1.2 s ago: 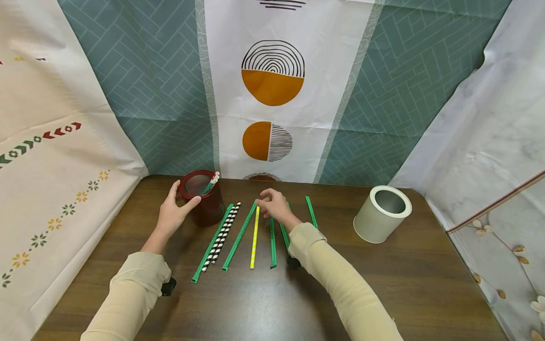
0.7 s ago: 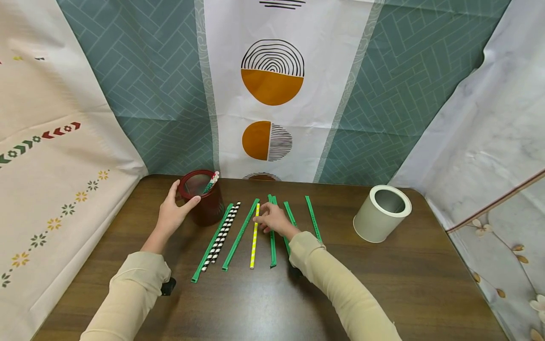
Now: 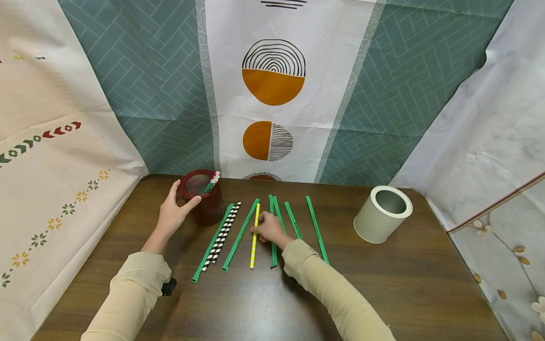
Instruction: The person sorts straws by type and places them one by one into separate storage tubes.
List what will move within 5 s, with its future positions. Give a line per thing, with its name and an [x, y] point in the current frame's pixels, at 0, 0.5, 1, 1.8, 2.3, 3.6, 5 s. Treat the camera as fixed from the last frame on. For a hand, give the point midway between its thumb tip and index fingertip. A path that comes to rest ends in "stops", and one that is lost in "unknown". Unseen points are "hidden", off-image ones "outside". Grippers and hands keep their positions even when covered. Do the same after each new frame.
yellow paper straw: [255, 236] [258, 237] [259, 237] [257, 220] [251, 198] [223, 178] [222, 178]
right hand: [251, 227] [253, 230] [254, 229] [255, 211] [249, 192] [222, 175] [219, 177]

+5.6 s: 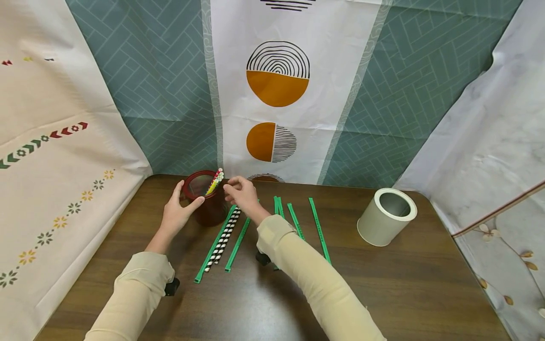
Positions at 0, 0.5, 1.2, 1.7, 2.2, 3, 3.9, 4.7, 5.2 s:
black and white striped straw: [228, 235] [228, 235] [228, 235] [227, 233] [229, 233] [242, 239] [244, 238] [245, 242] [246, 232]
right hand: [222, 185] [231, 190] [228, 217] [225, 227] [223, 229] [236, 233] [241, 232] [239, 235] [242, 225]

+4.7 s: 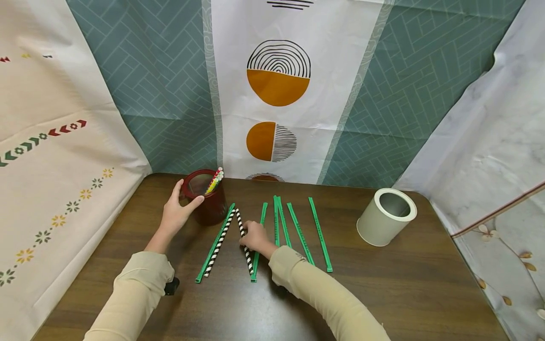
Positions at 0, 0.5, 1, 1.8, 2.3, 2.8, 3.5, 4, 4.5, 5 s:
black and white striped straw: [244, 242] [245, 232] [245, 200] [234, 167] [227, 169] [223, 179] [220, 183] [206, 189] stops
right hand: [239, 234] [241, 225] [242, 202] [231, 167] [221, 170] [218, 180] [214, 188] [210, 192] [224, 192] [239, 206]

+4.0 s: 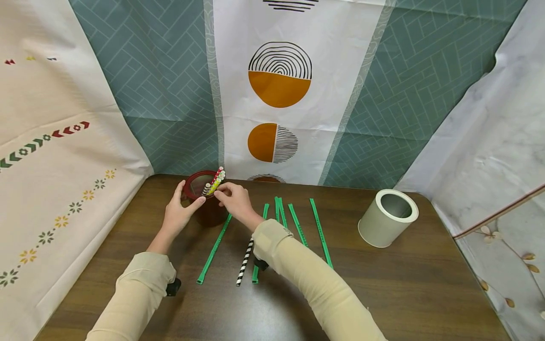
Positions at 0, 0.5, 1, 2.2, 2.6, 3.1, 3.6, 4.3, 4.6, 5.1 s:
black and white striped straw: [249, 250] [249, 250] [249, 250] [244, 249] [239, 247] [232, 247] [229, 245] [238, 248] [242, 249] [242, 244]
right hand: [212, 193] [225, 193] [240, 207] [245, 235] [241, 232] [234, 230] [229, 230] [234, 237] [237, 236] [238, 231]

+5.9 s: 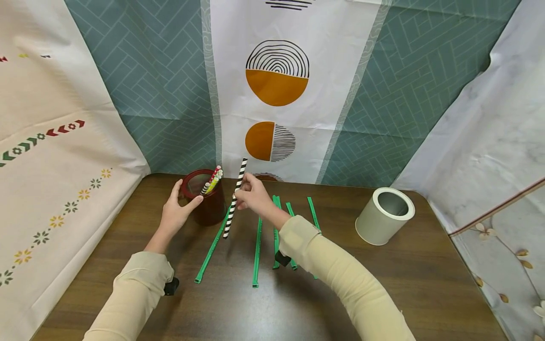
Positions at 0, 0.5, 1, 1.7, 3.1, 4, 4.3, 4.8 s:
black and white striped straw: [235, 198] [237, 165] [223, 172] [214, 180] stops
right hand: [234, 190] [235, 162] [220, 169] [209, 180] [238, 203] [305, 210] [323, 205] [351, 196]

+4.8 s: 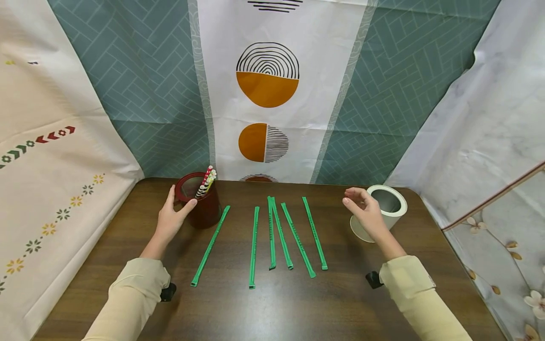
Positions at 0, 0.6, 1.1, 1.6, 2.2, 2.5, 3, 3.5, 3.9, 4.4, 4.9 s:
green wrapped straw: [211, 245] [211, 245] [211, 245] [211, 245] [211, 245] [212, 244] [219, 246] [220, 249] [229, 243] [252, 240] [279, 221]
left hand: [180, 192] [180, 197] [179, 217] [193, 228] [212, 230] [216, 232] [226, 238] [226, 236] [232, 231] [252, 226] [276, 212]
right hand: [344, 195] [381, 189] [397, 198] [397, 203] stops

